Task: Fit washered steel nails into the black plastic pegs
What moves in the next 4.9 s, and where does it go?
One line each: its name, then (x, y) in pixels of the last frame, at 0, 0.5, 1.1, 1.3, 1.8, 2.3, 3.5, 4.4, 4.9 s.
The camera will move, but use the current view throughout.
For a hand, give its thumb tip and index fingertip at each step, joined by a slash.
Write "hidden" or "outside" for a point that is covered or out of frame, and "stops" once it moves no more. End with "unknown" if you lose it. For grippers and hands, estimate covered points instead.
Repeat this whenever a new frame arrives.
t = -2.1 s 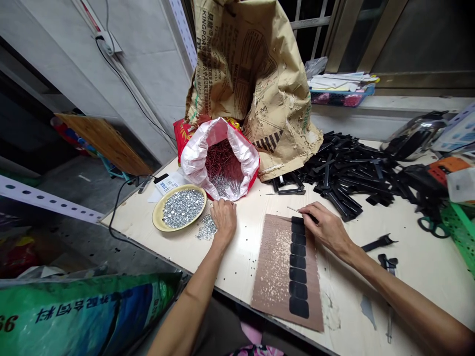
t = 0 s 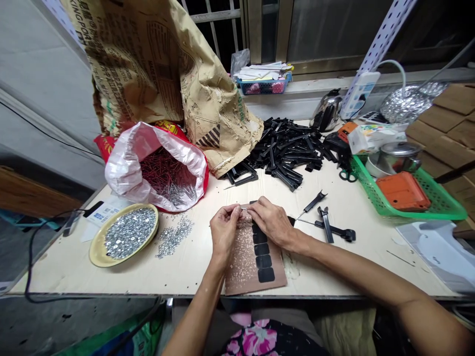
black plastic peg with nail: (269, 215) (282, 216) (290, 211) (292, 230) (292, 225) (295, 234) (326, 234) (322, 226) (322, 226)
black plastic peg with nail: (246, 179) (246, 179) (246, 179) (246, 179) (246, 179) (246, 179) (246, 179) (249, 188) (254, 200)
left hand: (241, 207)/(239, 206) (241, 211)/(245, 210) (244, 228)/(240, 213) (244, 228)/(241, 213) (244, 228)/(241, 213) (244, 228)/(239, 214) (240, 230)/(237, 213) (191, 212)/(189, 213) (197, 214)/(197, 216)
right hand: (250, 211)/(248, 212) (263, 216)/(261, 215) (271, 226)/(272, 230) (271, 236)/(271, 242) (272, 234)/(272, 239) (273, 242)/(276, 246) (295, 225)/(303, 226) (236, 190)/(236, 191) (241, 202)/(238, 202)

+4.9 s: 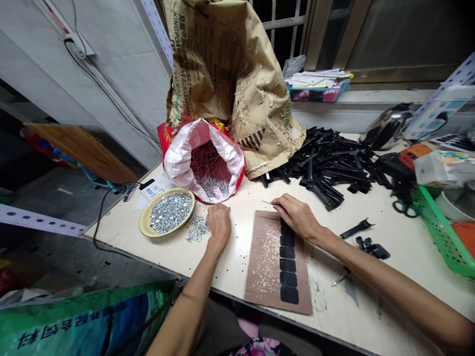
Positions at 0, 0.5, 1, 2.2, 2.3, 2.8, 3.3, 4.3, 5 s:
black plastic peg with nail: (288, 209) (295, 224) (294, 233) (309, 231) (310, 232) (311, 237) (320, 237) (339, 247) (341, 262)
left hand: (228, 208)/(227, 210) (228, 214)/(229, 212) (230, 204)/(231, 204) (272, 217)/(271, 217) (274, 218)/(272, 217) (282, 220)/(279, 220) (283, 222)/(281, 222) (275, 236)/(275, 220) (275, 236)/(272, 220)
right hand: (276, 208)/(272, 206) (285, 222)/(278, 219) (283, 229)/(276, 227) (285, 224)/(282, 223) (287, 223)/(284, 224) (288, 227)/(284, 223) (296, 226)/(292, 224) (303, 248)/(304, 252) (301, 263)/(302, 265)

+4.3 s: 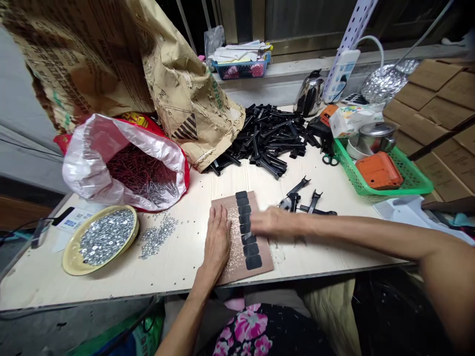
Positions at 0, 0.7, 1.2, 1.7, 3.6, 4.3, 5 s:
black plastic peg with nail: (278, 211) (280, 223) (275, 199) (276, 222) (296, 209) stops
left hand: (230, 222)/(228, 207) (230, 221)/(227, 208) (229, 222)/(226, 208) (229, 222)/(226, 208) (227, 180)/(231, 182) (239, 186)/(238, 182) (234, 186)/(232, 177)
right hand: (254, 222)/(257, 225) (254, 236)/(258, 237) (252, 217)/(253, 220) (255, 232)/(257, 232) (267, 156)/(265, 153) (263, 173)/(265, 173) (263, 151)/(262, 144)

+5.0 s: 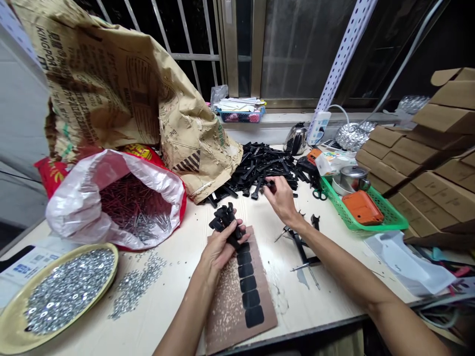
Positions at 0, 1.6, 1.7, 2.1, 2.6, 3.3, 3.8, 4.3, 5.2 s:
bunch of black plastic pegs: (227, 224) (114, 306) (111, 309) (123, 296) (140, 285) (119, 302) (147, 291) (130, 295) (156, 276)
left hand: (238, 223)/(235, 213) (141, 290)/(146, 281) (136, 293)/(140, 284) (142, 291)/(139, 286) (154, 287)/(152, 287) (139, 293)/(137, 284) (143, 299)/(149, 287) (143, 294)/(142, 292) (163, 283)/(160, 273)

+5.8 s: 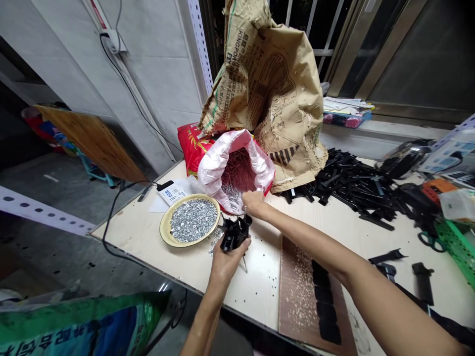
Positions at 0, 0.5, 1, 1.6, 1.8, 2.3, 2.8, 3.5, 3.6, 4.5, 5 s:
bunch of black plastic pegs: (235, 233) (232, 234) (234, 233) (245, 233) (239, 234) (233, 231) (228, 229) (246, 226) (248, 227) (268, 212) (264, 214)
left hand: (250, 239)/(244, 234) (248, 240)/(242, 235) (253, 238)/(244, 231) (256, 241)/(250, 237) (252, 239)/(249, 232) (248, 235)/(244, 227) (244, 235)/(237, 231) (259, 239)/(253, 238) (261, 239)/(255, 237) (274, 216)/(264, 212) (266, 209)/(261, 210)

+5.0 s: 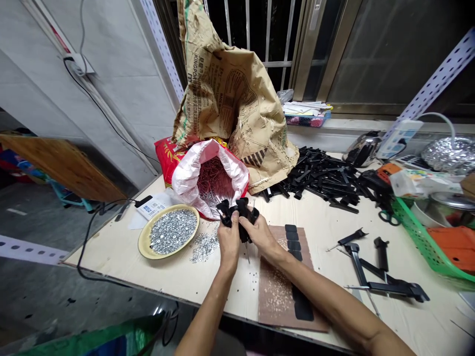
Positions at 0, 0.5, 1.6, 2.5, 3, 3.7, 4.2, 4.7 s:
bunch of black plastic pegs: (237, 217) (247, 213) (255, 205) (246, 204) (247, 208) (265, 204) (272, 203) (268, 213)
left hand: (238, 212)/(237, 213) (251, 215)/(248, 212) (259, 213)/(255, 205) (263, 215)/(255, 209) (259, 214)/(244, 203) (266, 216)/(263, 202) (273, 213)/(270, 193) (318, 258)/(345, 248)
right hand: (240, 216)/(237, 211) (246, 207)/(243, 202) (250, 213)/(249, 201) (264, 210)/(256, 185) (289, 199)/(284, 194) (297, 203)/(292, 202) (308, 204)/(303, 203) (284, 230)/(296, 212)

